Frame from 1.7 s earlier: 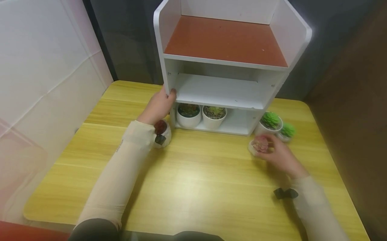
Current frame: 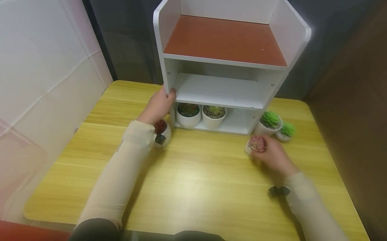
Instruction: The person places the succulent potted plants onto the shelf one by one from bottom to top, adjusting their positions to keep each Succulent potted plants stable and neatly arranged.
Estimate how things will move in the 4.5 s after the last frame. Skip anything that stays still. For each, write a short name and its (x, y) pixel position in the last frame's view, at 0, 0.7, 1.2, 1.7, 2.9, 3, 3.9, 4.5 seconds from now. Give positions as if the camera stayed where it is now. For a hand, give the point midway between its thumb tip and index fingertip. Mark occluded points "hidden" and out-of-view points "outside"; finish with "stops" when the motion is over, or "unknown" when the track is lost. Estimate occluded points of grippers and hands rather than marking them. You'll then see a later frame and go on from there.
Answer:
pink succulent in small white pot: (255, 145) (256, 143) (254, 139) (250, 136) (242, 130) (242, 130) (237, 129) (236, 128)
right hand: (244, 145) (245, 144) (243, 139) (239, 136) (233, 129) (233, 129) (229, 128) (227, 127)

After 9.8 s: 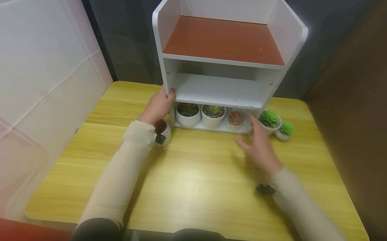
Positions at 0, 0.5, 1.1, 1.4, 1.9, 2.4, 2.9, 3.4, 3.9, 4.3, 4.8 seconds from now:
right hand: (233, 125) (238, 126) (243, 128) (244, 130) (246, 131) (255, 131) (261, 130) (263, 130) (270, 128) (277, 128) (281, 127)

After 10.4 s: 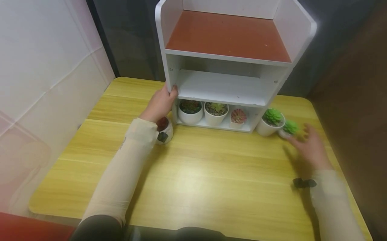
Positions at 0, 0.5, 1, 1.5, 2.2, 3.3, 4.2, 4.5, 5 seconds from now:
right hand: (286, 129) (284, 126) (282, 125) (280, 126) (280, 129) (279, 130) (279, 134) stops

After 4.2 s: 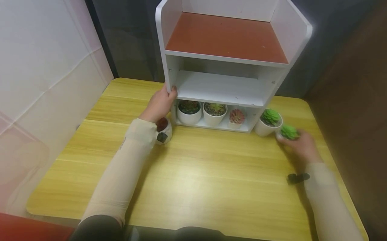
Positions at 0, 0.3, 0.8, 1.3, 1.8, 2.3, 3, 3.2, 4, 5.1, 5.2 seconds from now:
green succulent in small white pot: (287, 134) (287, 134) (288, 136) (288, 137) (287, 138) (285, 140) (284, 143) (283, 143) (277, 145) stops
right hand: (277, 134) (277, 135) (277, 135) (276, 137) (276, 139) (274, 140) (272, 142) (271, 143) (265, 144) (267, 145) (268, 145)

